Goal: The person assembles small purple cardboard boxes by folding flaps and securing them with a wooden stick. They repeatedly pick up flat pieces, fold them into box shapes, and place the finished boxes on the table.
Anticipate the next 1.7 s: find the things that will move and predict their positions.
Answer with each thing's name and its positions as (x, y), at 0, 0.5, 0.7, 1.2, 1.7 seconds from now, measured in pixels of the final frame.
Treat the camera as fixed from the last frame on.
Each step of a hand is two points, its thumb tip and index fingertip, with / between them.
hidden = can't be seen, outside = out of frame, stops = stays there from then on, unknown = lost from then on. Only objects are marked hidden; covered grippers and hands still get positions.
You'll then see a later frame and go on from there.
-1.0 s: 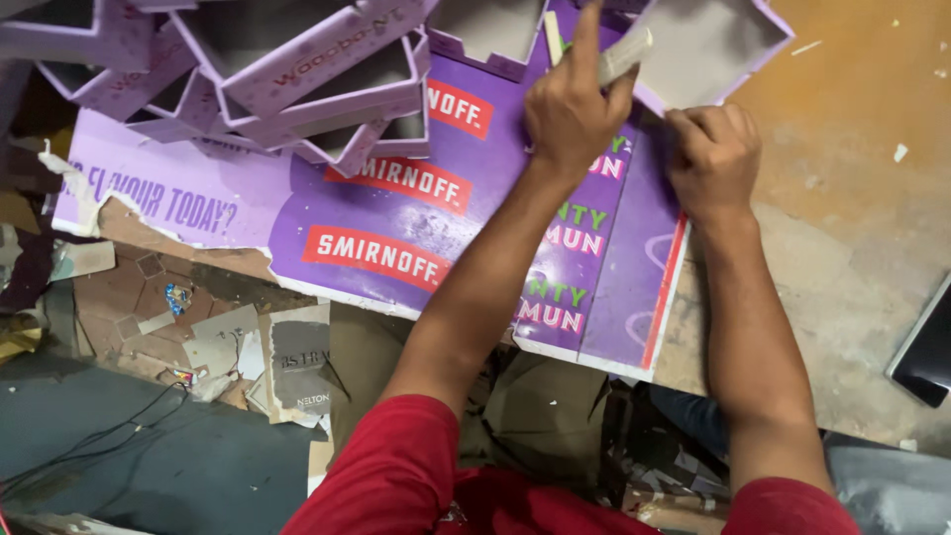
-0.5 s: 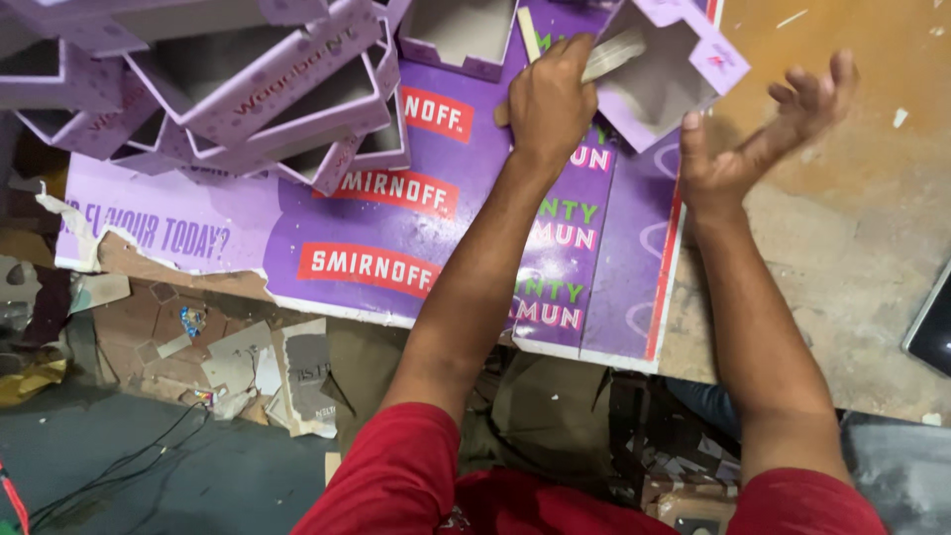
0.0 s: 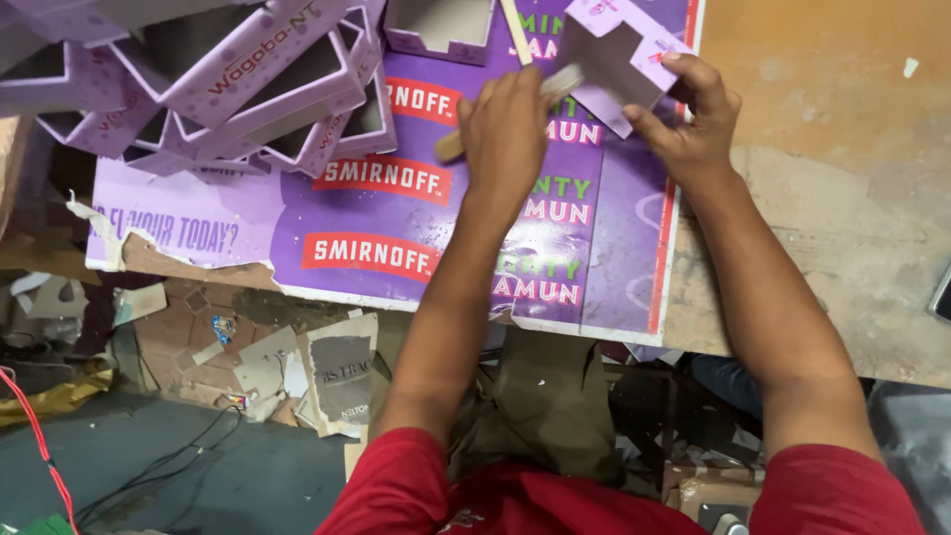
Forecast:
small purple notched cardboard box: (621, 59) (613, 65) (606, 62) (598, 65) (599, 68)
wooden-handled glue brush: (513, 113) (526, 126) (549, 150) (531, 143) (520, 132)
left hand: (549, 90)/(537, 87) (543, 100)/(548, 71) (578, 132)/(585, 111) (558, 124)/(561, 108) (551, 114)/(554, 102)
right hand: (625, 107)/(669, 61) (619, 117)/(648, 74) (613, 115)/(648, 75) stops

